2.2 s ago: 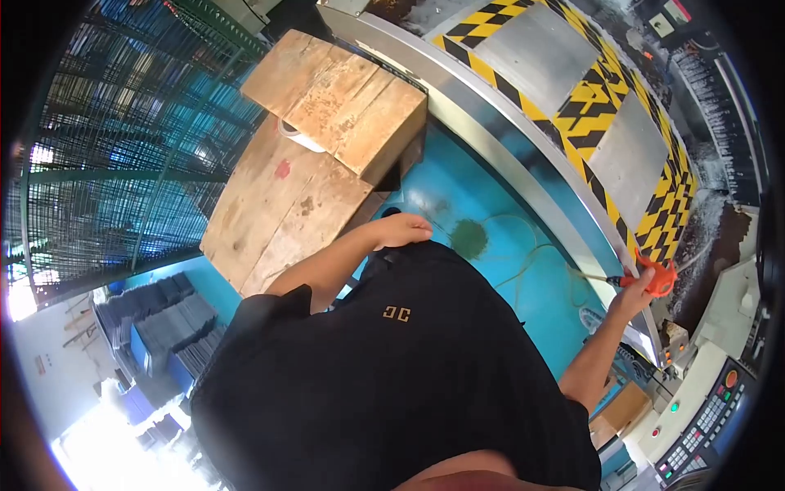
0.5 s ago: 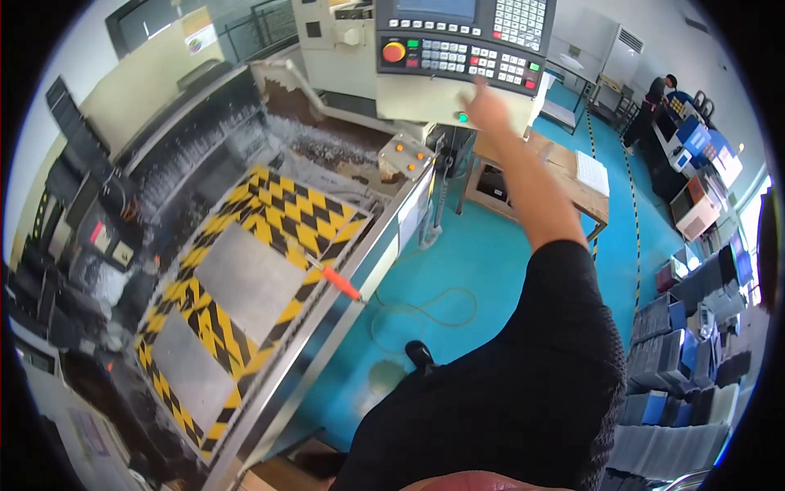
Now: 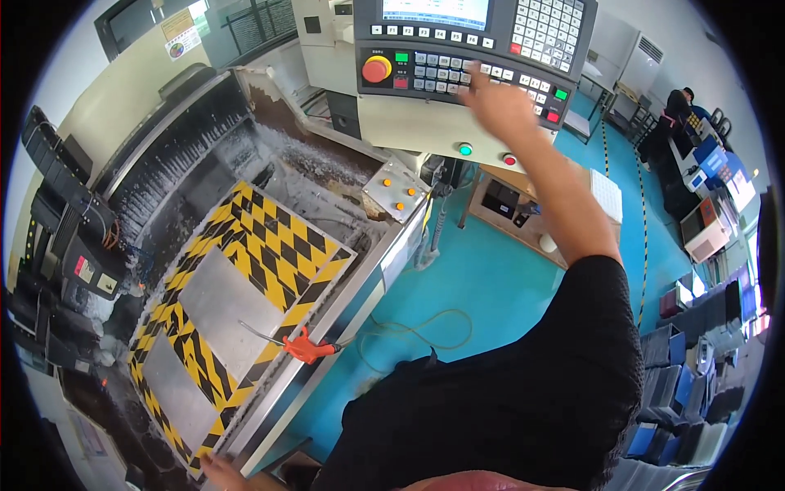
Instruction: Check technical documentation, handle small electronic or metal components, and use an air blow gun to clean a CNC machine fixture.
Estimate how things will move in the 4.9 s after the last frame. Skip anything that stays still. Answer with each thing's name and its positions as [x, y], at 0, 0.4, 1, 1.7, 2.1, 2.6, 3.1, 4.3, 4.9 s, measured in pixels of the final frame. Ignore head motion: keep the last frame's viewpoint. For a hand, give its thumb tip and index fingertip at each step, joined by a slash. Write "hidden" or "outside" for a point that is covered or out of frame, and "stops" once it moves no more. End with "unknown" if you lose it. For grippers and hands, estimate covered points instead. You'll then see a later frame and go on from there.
orange air blow gun: [305, 349] [305, 349] [305, 349] [305, 349] [318, 335] [188, 466] [149, 360] [146, 346] [131, 377]
left hand: [220, 444]/[213, 443] [211, 441]/[208, 441] [213, 443]/[211, 443] [214, 444]/[215, 445] [205, 475]/[200, 470] [194, 489]/[196, 490] stops
right hand: [463, 93]/[479, 64] [437, 124]/[446, 87] [451, 117]/[460, 83] [423, 141]/[438, 115] [350, 324]/[344, 300] [213, 446]/[209, 428] [160, 359]/[171, 351] [151, 327]/[156, 318] [143, 375]/[143, 365]

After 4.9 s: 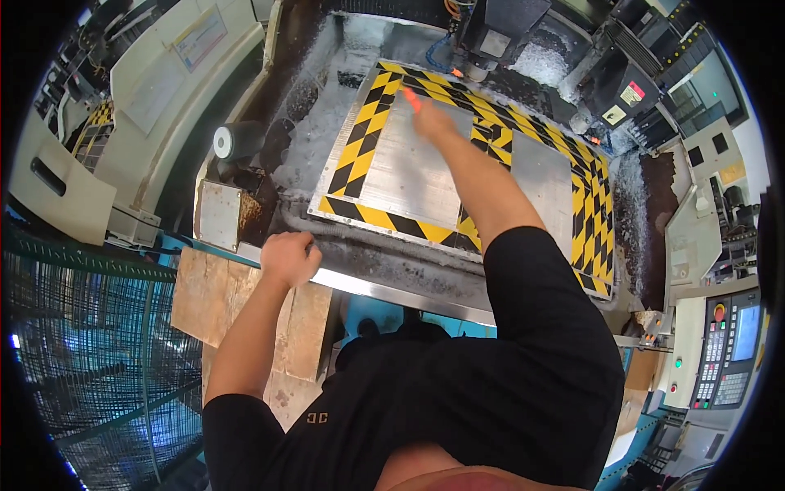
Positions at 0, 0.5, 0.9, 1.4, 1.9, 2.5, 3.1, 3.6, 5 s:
orange air blow gun: [412, 99] [558, 174] [428, 206] [414, 110] [558, 151] [593, 162] [573, 144] [534, 188] [582, 60]
right hand: [419, 116]/[425, 111] [546, 182]/[552, 183] [454, 193]/[454, 187] [418, 123]/[427, 119] [550, 155]/[557, 163] [581, 168]/[588, 175] [577, 155]/[578, 155] [525, 204]/[530, 205] [563, 64]/[572, 76]

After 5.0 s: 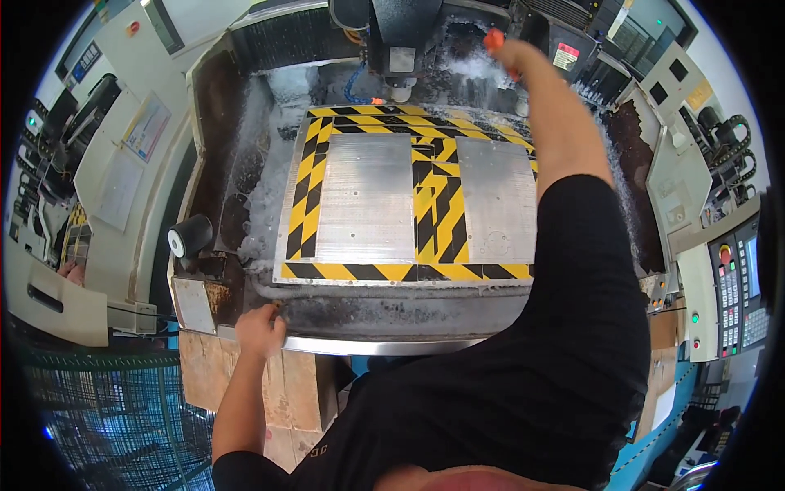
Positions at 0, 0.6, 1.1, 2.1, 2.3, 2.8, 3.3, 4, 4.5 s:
orange air blow gun: [495, 42] [491, 43] [525, 34] [514, 149] [525, 143] [488, 128] [448, 111] [450, 182] [393, 308]
right hand: [478, 54]/[492, 62] [486, 55]/[498, 67] [510, 44]/[526, 61] [505, 158]/[519, 161] [520, 153]/[533, 156] [502, 136]/[509, 133] [459, 130]/[464, 123] [462, 202]/[470, 196] [403, 326]/[421, 302]

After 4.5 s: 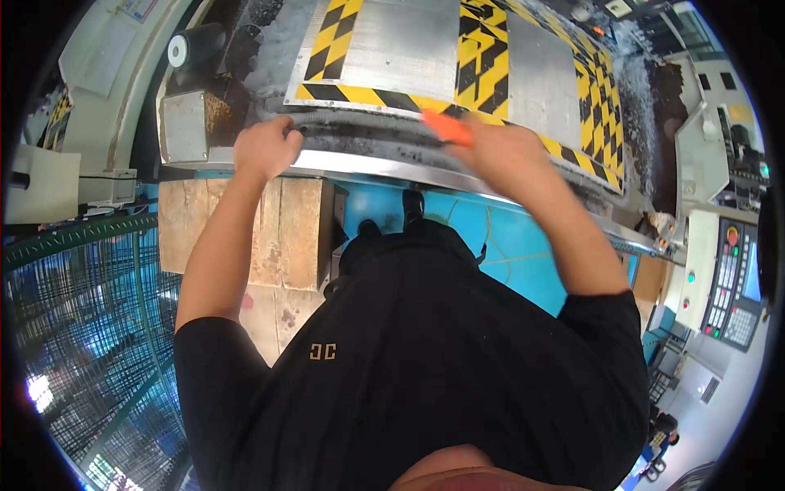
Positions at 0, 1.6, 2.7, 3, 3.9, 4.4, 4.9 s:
orange air blow gun: [448, 128] [585, 173] [426, 376] [630, 323] [437, 439] [445, 415] outside
left hand: [293, 133]/[289, 128] [342, 346]/[337, 346] [322, 376]/[317, 363] [297, 411]/[293, 402] [339, 384]/[334, 374] [348, 392]/[345, 382] [333, 376]/[331, 368]
right hand: [458, 149]/[479, 131] [587, 195]/[604, 194] [432, 386]/[446, 370] [631, 311]/[628, 310] [438, 452]/[446, 436] [447, 425]/[458, 415] outside/[519, 488]

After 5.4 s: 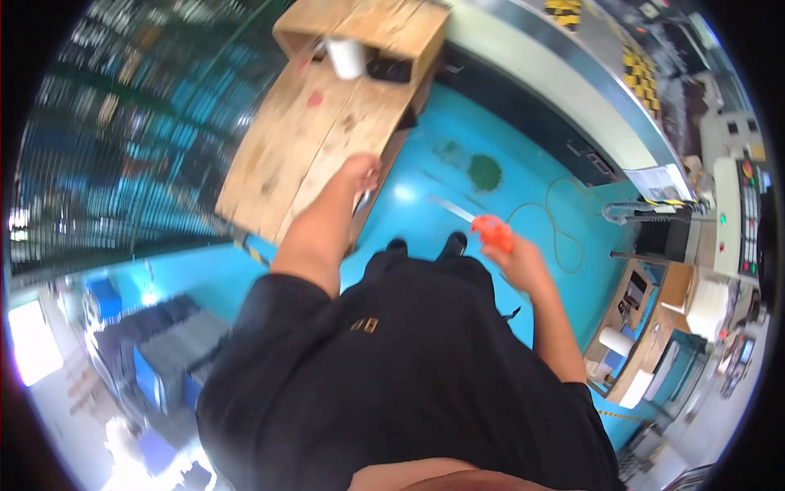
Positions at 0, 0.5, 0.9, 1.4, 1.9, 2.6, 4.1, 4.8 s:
orange air blow gun: [492, 233] [532, 183] [668, 229] [605, 148] [606, 141] [543, 177] [630, 78] [561, 6]
left hand: [379, 160]/[380, 163] [434, 79]/[437, 74] [460, 89]/[458, 84] [567, 164]/[575, 141] [609, 162]/[608, 141] [535, 181]/[530, 175] outside outside
right hand: [485, 251]/[495, 240] [536, 194]/[533, 185] [661, 225]/[653, 231] [606, 154]/[601, 158] [602, 157]/[598, 147] [587, 233]/[584, 233] [617, 75]/[622, 88] [568, 7]/[569, 18]

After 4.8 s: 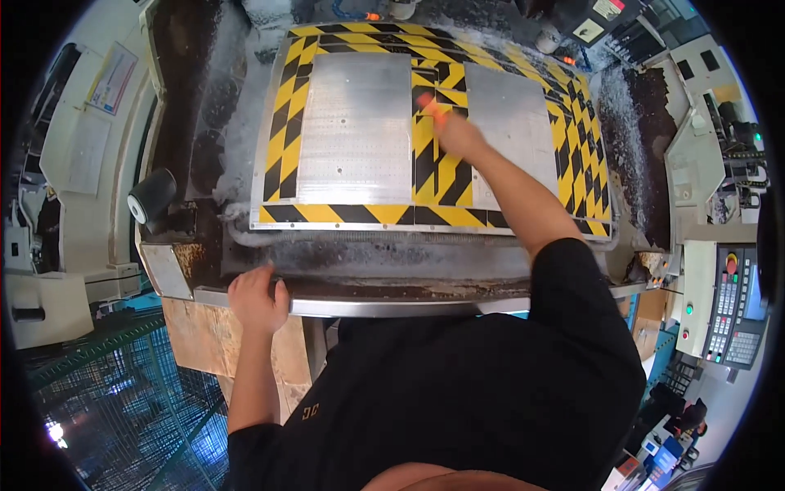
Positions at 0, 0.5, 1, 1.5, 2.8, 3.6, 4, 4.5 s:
orange air blow gun: [432, 108] [370, 139] [412, 130] [473, 213] [508, 120] [540, 94] [541, 83] [539, 80]
right hand: [444, 109]/[451, 121] [383, 149]/[391, 144] [420, 151]/[424, 146] [460, 245]/[472, 235] [481, 133]/[485, 141] [541, 101]/[538, 111] [519, 99]/[525, 102] [553, 92]/[555, 92]

